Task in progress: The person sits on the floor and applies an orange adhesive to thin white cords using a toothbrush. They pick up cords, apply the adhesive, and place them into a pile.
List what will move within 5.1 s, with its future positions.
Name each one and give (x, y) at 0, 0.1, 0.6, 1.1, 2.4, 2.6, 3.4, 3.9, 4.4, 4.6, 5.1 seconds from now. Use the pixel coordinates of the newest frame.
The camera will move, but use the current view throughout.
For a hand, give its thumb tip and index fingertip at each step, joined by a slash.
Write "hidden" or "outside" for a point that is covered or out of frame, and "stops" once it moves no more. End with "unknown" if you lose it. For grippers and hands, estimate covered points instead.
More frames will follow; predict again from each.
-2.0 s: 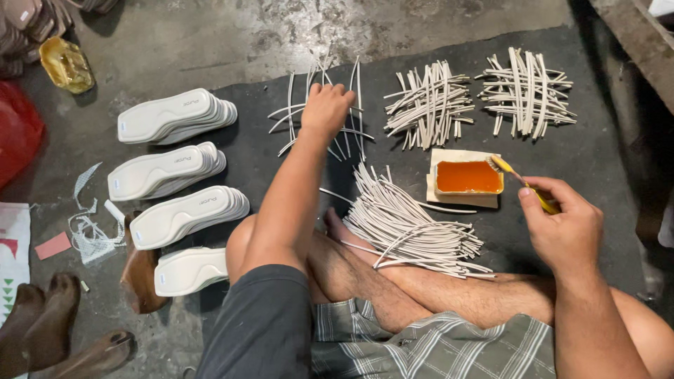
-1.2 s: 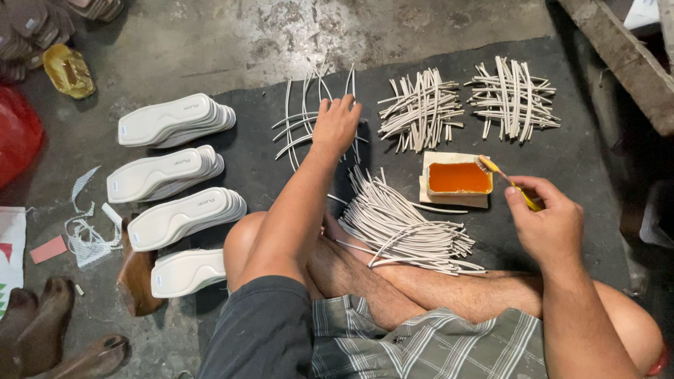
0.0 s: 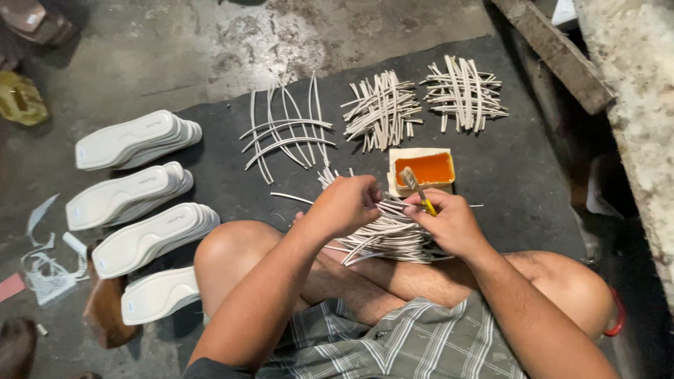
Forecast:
yellow toothbrush: (419, 192) (434, 187) (460, 180) (450, 182) (455, 184) (453, 184) (482, 182) (447, 170) (471, 196) (450, 186) (445, 181)
pair of thin white cords: (395, 203) (410, 199) (413, 233) (413, 228) (423, 222) (421, 222) (389, 236) (370, 234) (366, 227) (363, 231) (367, 233)
left hand: (375, 213)/(373, 199) (368, 216)/(366, 199) (418, 191)/(415, 181) (415, 190)/(411, 180) (417, 193)/(419, 184) (419, 194)/(421, 186) (425, 209)/(423, 199) (410, 194)/(407, 185) (389, 177)/(389, 175) (392, 181)/(392, 177) (399, 183)/(401, 181)
right hand: (409, 211)/(406, 205) (415, 208)/(412, 203) (428, 201)/(429, 197) (420, 209)/(424, 205) (420, 210)/(426, 206) (420, 211)/(426, 207) (440, 195)/(438, 193) (442, 179)/(444, 163) (457, 193)/(453, 184) (452, 192)/(448, 179) (451, 185)/(448, 173)

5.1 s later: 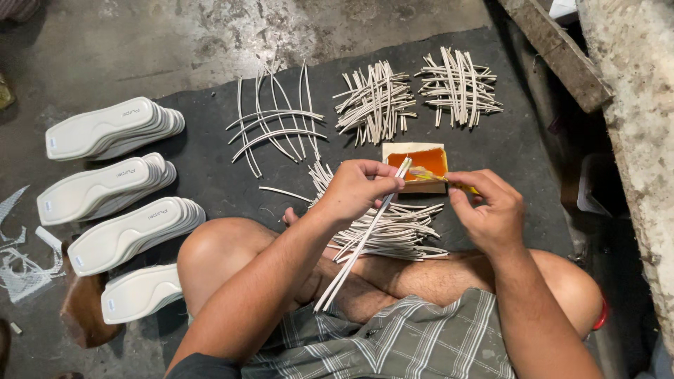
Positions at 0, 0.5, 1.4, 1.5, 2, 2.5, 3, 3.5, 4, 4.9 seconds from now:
yellow toothbrush: (448, 181) (447, 179) (450, 176) (459, 176) (452, 194) (455, 172) (458, 177) (468, 166) (452, 164) (446, 173)
pair of thin white cords: (364, 235) (389, 223) (375, 144) (388, 145) (432, 201) (382, 240) (375, 242) (302, 109) (256, 99) (270, 101)
left hand: (399, 182)/(400, 180) (406, 172)/(405, 165) (348, 127)/(359, 136) (403, 184)/(405, 197) (430, 208)/(431, 196) (410, 189)/(411, 179) (410, 188)/(412, 177) (330, 125)/(332, 118) (290, 92)/(294, 89) (358, 194)/(356, 190)
right hand: (453, 186)/(451, 173) (419, 194)/(411, 187) (428, 189)/(423, 188) (438, 188)/(435, 187) (437, 208)/(441, 208) (463, 180)/(465, 168) (467, 182)/(467, 170) (472, 171)/(473, 161) (459, 170)/(462, 166) (454, 181)/(456, 169)

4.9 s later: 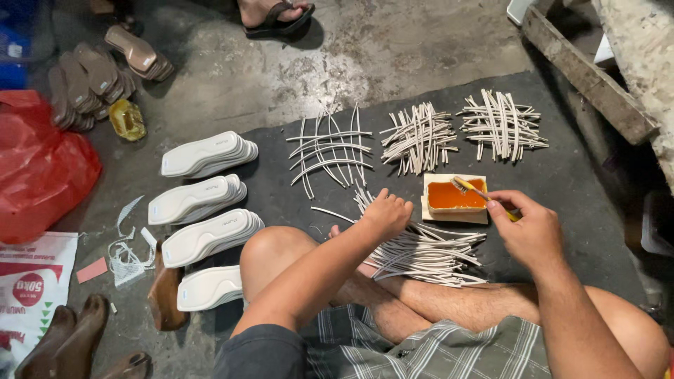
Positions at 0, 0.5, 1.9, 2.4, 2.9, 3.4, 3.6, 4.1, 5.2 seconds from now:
yellow toothbrush: (484, 197) (456, 222) (508, 203) (498, 220) (490, 206) (495, 198) (462, 225) (470, 205) (502, 200)
pair of thin white cords: hidden (421, 211) (430, 229) (427, 240) (421, 247) (424, 245) (447, 209) (387, 151) (443, 232)
left hand: (402, 216)/(401, 213) (429, 221)/(423, 207) (433, 204)/(434, 196) (435, 210)/(437, 203) (441, 224)/(446, 216) (437, 219)/(440, 214) (437, 183)/(435, 176) (383, 148)/(379, 147) (446, 209)/(448, 203)
right hand: (492, 204)/(495, 194) (444, 232)/(440, 232) (503, 204)/(504, 194) (504, 224)/(501, 213) (499, 215)/(497, 202) (487, 207)/(491, 196) (445, 234)/(436, 240) (453, 222)/(443, 223) (506, 206)/(505, 196)

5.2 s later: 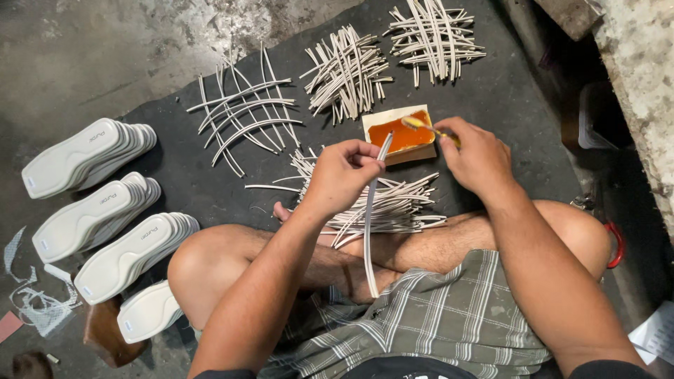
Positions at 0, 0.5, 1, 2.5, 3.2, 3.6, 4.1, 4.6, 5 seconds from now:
yellow toothbrush: (438, 133) (443, 148) (429, 145) (426, 124) (420, 133) (401, 148) (426, 151) (415, 163) (404, 154)
pair of thin white cords: (369, 216) (369, 228) (372, 243) (229, 91) (236, 81) stops
pair of thin white cords: hidden hidden hidden hidden hidden (374, 163) (397, 208) (393, 225) (366, 247)
left hand: (379, 164)/(381, 155) (375, 165)/(376, 157) (382, 167)/(385, 160) (194, 86)/(184, 96) (327, 156)/(328, 156) (372, 171)/(372, 159) (372, 166)/(372, 150) (365, 162)/(361, 147) (367, 171)/(346, 143)
right hand: (443, 139)/(440, 127) (455, 157)/(450, 144) (439, 154)/(433, 139) (432, 129)/(428, 117) (416, 145)/(421, 130) (387, 173)/(383, 163) (397, 180)/(394, 178) (389, 193)/(386, 192) (412, 158)/(409, 146)

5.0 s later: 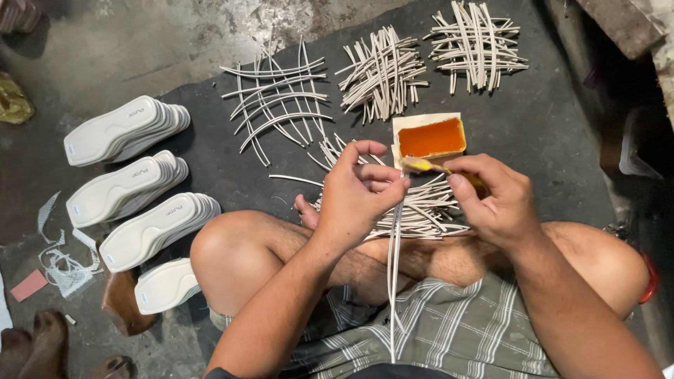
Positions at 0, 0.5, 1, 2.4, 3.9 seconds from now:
yellow toothbrush: (444, 171) (461, 171) (418, 203) (502, 158) (461, 166)
pair of thin white cords: (394, 261) (384, 261) (401, 196) (427, 222) (387, 238)
left hand: (404, 184)/(384, 152) (399, 182)/(375, 150) (376, 144)/(347, 141) (445, 193)/(443, 181) (407, 176)/(408, 168)
right hand: (453, 176)/(450, 164) (470, 174)/(469, 163) (401, 221)/(400, 217) (462, 178)/(460, 176) (471, 171)/(470, 158)

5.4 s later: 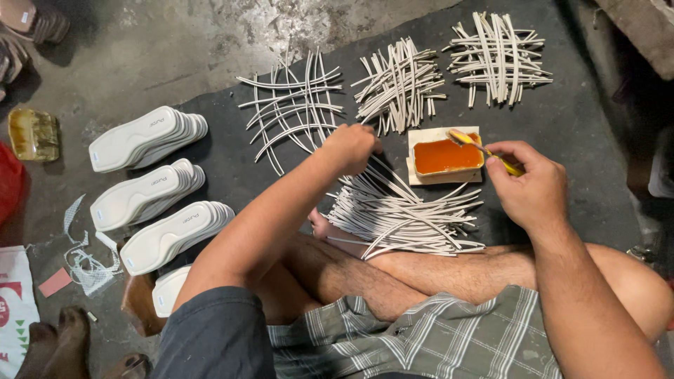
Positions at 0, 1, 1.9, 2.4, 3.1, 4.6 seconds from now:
yellow toothbrush: (485, 152) (483, 174) (511, 173) (515, 170) (513, 169) (573, 290)
pair of thin white cords: hidden (440, 197) (420, 271) (409, 260) (411, 267) (451, 208)
left hand: (358, 155)/(375, 153) (432, 197)/(419, 159) (441, 223)/(443, 218) (442, 212)/(443, 203) (442, 213)/(439, 204) (457, 263)/(461, 256)
right hand: (491, 158)/(493, 147) (441, 198)/(435, 193) (466, 210)/(452, 196) (467, 199)/(461, 191) (466, 202)/(458, 193) (474, 281)/(479, 274)

